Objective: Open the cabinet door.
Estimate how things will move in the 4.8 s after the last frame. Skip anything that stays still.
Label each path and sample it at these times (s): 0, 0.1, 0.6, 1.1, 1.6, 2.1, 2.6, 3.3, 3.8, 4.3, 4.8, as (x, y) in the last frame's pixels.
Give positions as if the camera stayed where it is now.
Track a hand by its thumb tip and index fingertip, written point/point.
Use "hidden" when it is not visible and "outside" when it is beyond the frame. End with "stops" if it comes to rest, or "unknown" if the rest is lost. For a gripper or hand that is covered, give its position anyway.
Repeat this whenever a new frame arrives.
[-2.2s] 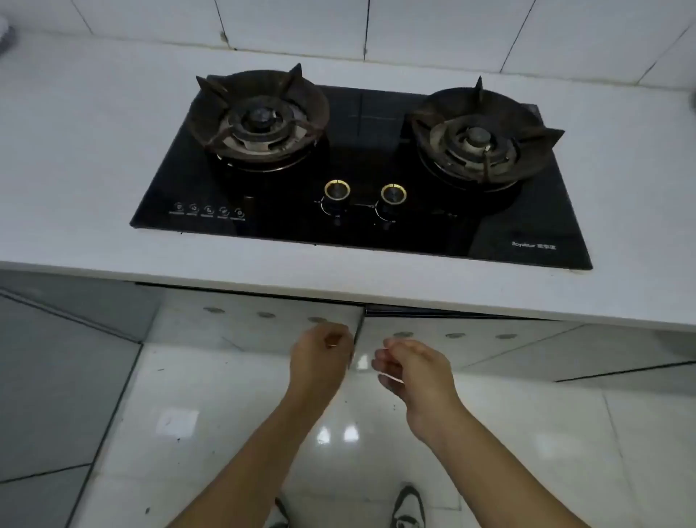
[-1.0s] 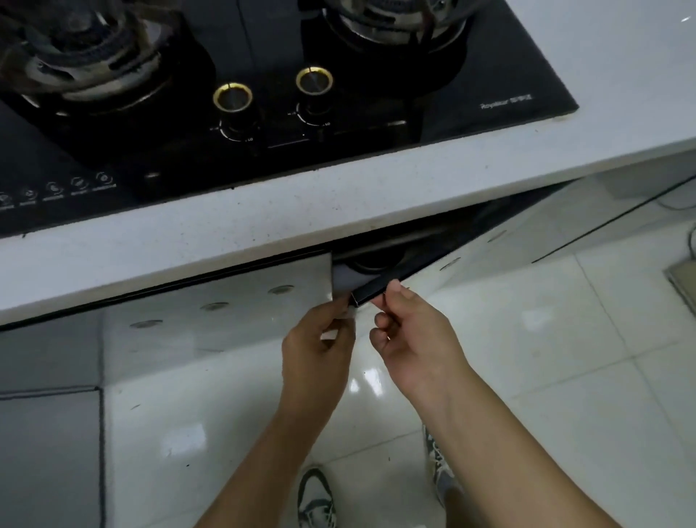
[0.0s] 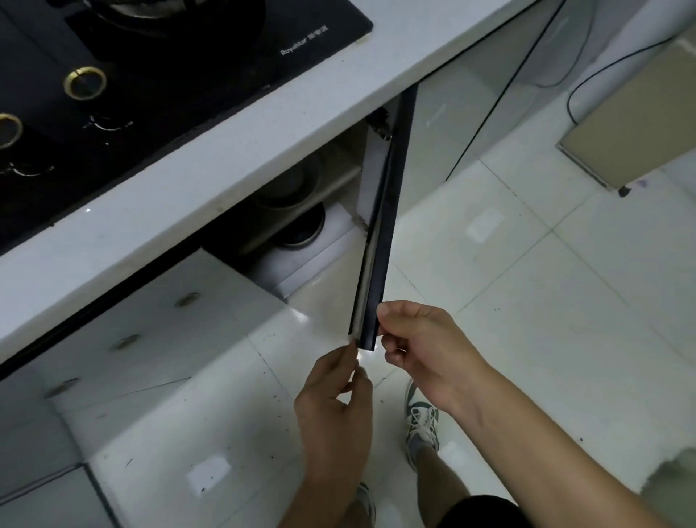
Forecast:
grey cabinet door with black frame: (381, 229) (398, 229) (484, 226) (520, 204) (438, 236) stops
grey cabinet door with black frame: (147, 348) (147, 348) (147, 348) (147, 348) (147, 348) (147, 348) (147, 348) (138, 351) (156, 367) (139, 414) (81, 488)
left hand: (358, 369)/(358, 340) (382, 374)/(383, 345) (517, 359)/(527, 330) (587, 326)/(590, 292) (547, 315)/(562, 285) (289, 327)/(289, 306) (183, 267)/(184, 252) (196, 267)/(194, 253) (209, 385)/(217, 366) outside outside
right hand: (373, 313)/(371, 316) (396, 317)/(393, 320) (533, 298)/(529, 300) (592, 260)/(591, 259) (632, 213)/(630, 225) (399, 233)/(387, 244) (240, 247)/(223, 245) (217, 260)/(197, 262) (264, 363)/(241, 364) outside outside

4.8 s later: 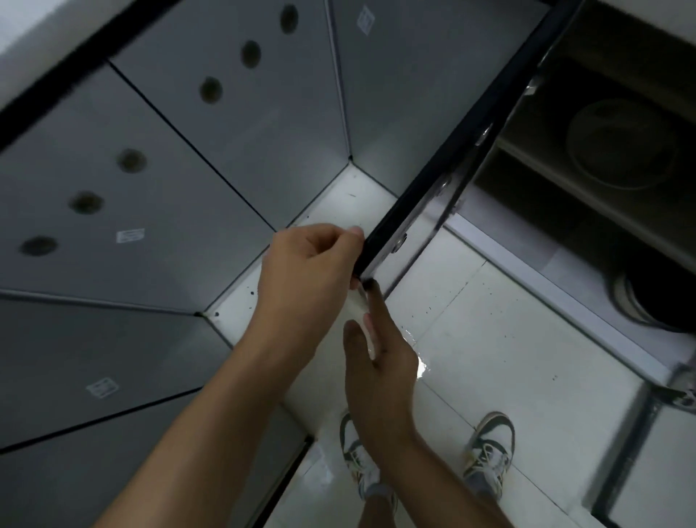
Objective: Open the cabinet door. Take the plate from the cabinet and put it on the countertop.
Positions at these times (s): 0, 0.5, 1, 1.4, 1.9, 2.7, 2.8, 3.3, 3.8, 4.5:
grey cabinet door with black frame: (446, 185) (541, 304) stops
left hand: (355, 226)/(375, 253) (332, 177)/(339, 183) outside/(695, 191) outside outside outside outside outside outside outside
right hand: (351, 321)/(373, 277) (382, 300)/(389, 266) (623, 292)/(620, 263) outside outside outside outside outside outside outside

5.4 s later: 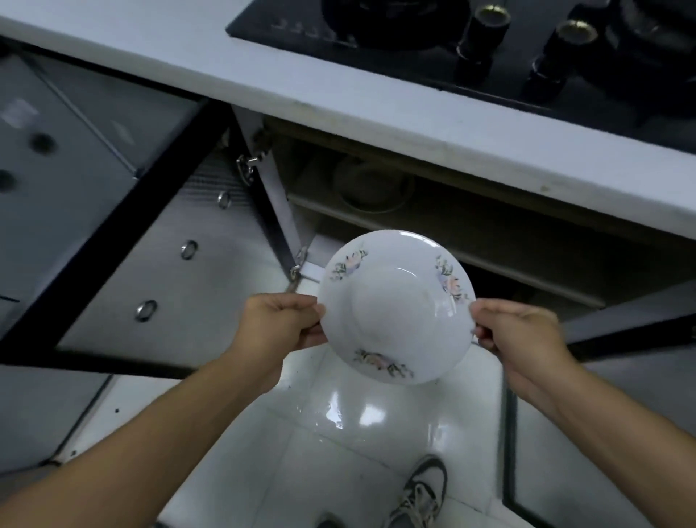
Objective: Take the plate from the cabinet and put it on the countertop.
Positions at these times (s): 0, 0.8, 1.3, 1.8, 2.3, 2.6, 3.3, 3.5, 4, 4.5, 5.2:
white plate with pink flowers: (397, 307) hidden hidden hidden hidden hidden hidden hidden hidden outside outside

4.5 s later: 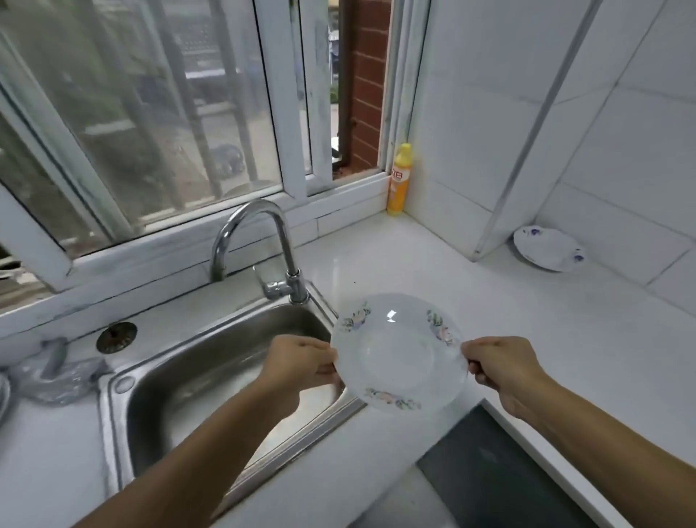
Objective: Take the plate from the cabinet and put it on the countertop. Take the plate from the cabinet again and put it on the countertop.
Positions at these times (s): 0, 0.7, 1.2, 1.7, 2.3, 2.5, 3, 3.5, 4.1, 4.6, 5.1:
white plate with pink flowers: (399, 352) (401, 304) stops
left hand: (334, 355)/(336, 354) (362, 298)/(359, 295) (362, 297)/(360, 294) (360, 304)/(358, 301) (359, 299)/(363, 297) (357, 304)/(362, 299) (357, 304)/(359, 300) (394, 291)/(390, 277) (486, 366)/(478, 329) outside outside
right hand: (462, 352)/(461, 354) (447, 307)/(445, 309) (446, 307)/(444, 308) (443, 313)/(441, 314) (445, 311)/(444, 317) (446, 316)/(444, 319) (446, 317)/(442, 317) (443, 301)/(445, 296) (535, 379)/(534, 348) outside unknown

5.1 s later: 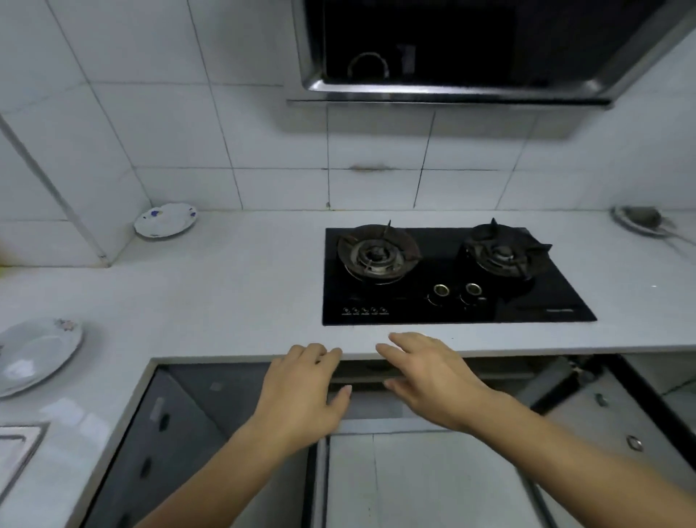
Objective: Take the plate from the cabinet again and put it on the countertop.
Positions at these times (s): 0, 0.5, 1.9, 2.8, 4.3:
cream plate with multicolored flowers: hidden hidden (385, 360) (383, 362) (430, 430)
left hand: (350, 387)/(340, 351) (480, 371)/(459, 346) (376, 394)/(365, 386) (360, 367)/(359, 361) (408, 473)/(409, 469)
right hand: (385, 378)/(377, 344) (509, 362)/(493, 336) (422, 384)/(418, 372) (403, 355)/(403, 357) (452, 413)/(447, 412)

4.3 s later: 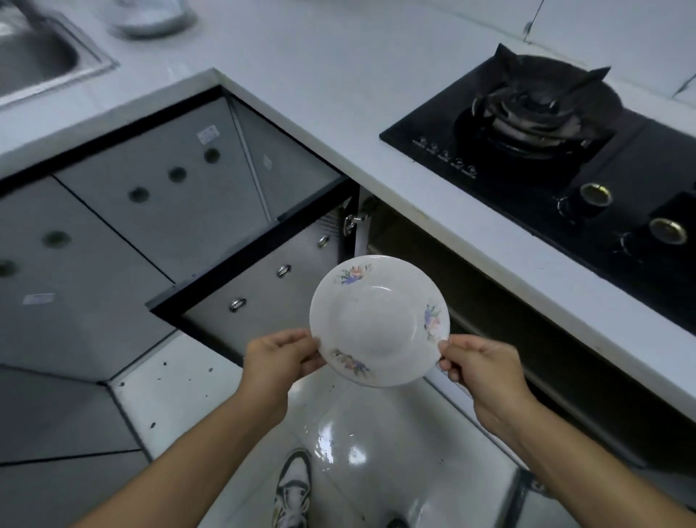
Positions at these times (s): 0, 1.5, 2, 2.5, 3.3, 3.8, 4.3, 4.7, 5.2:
cream plate with multicolored flowers: (380, 320) hidden hidden outside outside outside outside outside outside

